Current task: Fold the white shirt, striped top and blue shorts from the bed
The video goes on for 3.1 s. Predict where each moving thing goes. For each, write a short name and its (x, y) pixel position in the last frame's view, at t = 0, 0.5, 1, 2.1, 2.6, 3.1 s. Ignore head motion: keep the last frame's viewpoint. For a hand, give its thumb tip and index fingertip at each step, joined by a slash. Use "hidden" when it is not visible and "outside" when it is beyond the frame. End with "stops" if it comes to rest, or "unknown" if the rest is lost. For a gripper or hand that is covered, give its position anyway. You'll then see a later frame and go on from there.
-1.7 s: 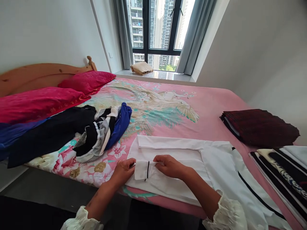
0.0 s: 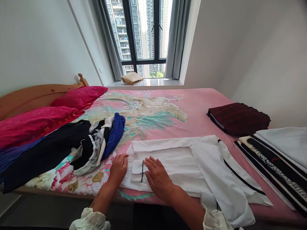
white shirt with black trim: (191, 168) (185, 168) (180, 166) (186, 156) stops
left hand: (128, 158)/(131, 157) (147, 152)/(142, 146) (152, 146)/(146, 139) (180, 142)/(178, 135) stops
right hand: (148, 172)/(143, 162) (179, 149)/(178, 146) (199, 135)/(198, 134) (207, 139)/(203, 139) unknown

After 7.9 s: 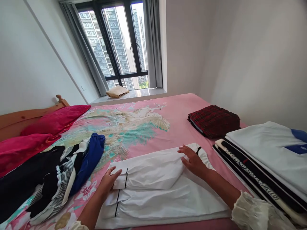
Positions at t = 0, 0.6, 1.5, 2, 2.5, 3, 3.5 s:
white shirt with black trim: (164, 188) (160, 186) (161, 180) (162, 178) (163, 183) (161, 186) (164, 188)
left hand: (122, 169)/(117, 167) (119, 172)/(117, 167) (131, 159)/(131, 163) (134, 161)/(139, 158) (143, 173)/(140, 160) (143, 175)/(140, 161) (130, 172)/(128, 161)
right hand: (183, 158)/(178, 152) (176, 152)/(176, 149) (185, 147)/(185, 151) (164, 150)/(160, 148) (183, 156)/(189, 148) (157, 164)/(164, 153) unknown

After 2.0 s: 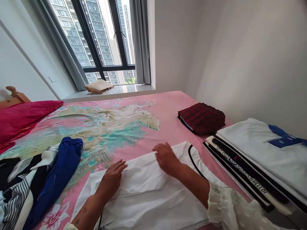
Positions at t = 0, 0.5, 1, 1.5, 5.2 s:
white shirt with black trim: (154, 188) (156, 193) (154, 197) (157, 198) (172, 199)
left hand: (121, 171)/(127, 166) (131, 184)/(127, 168) (131, 186)/(127, 169) (116, 185)/(112, 171) (126, 185)/(124, 173)
right hand: (157, 155)/(152, 152) (175, 158)/(181, 149) (148, 170)/(155, 157) unknown

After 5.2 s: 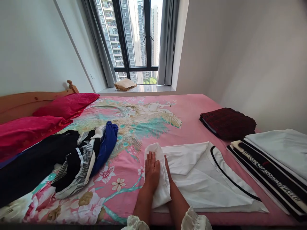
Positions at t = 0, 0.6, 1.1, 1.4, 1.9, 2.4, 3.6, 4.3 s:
white shirt with black trim: (194, 179) (182, 178) (186, 176) (190, 178) (190, 176) (186, 176) (188, 174) (189, 174)
left hand: (156, 161)/(153, 153) (162, 168)/(158, 157) (162, 168)/(161, 154) (146, 164)/(144, 157) (148, 177)/(152, 167) (145, 173)/(142, 175) (156, 171)/(157, 162) (160, 173)/(157, 162)

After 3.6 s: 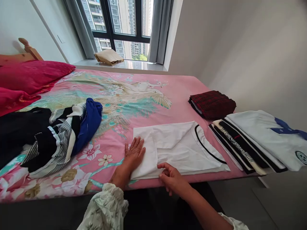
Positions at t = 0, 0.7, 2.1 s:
left hand: (143, 148)/(144, 141) (146, 151)/(144, 141) (133, 163)/(131, 151)
right hand: (160, 177)/(158, 170) (158, 172)/(159, 177) (141, 146)/(140, 137)

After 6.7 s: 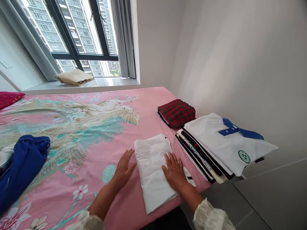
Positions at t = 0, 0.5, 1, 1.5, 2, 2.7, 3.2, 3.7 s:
white shirt with black trim: (157, 170) (157, 169) (157, 170) (159, 171) (157, 176) (150, 189) (150, 189) (147, 190)
left hand: (134, 162)/(135, 151) (137, 147)/(136, 146) (142, 166)/(144, 157) (143, 172)/(141, 164) (144, 166)/(144, 164) (133, 228)/(142, 206) (120, 197)/(116, 181) (121, 187)/(122, 185)
right hand: (164, 164)/(166, 154) (164, 166)/(165, 155) (164, 165)/(165, 155) (174, 161)/(177, 153) unknown

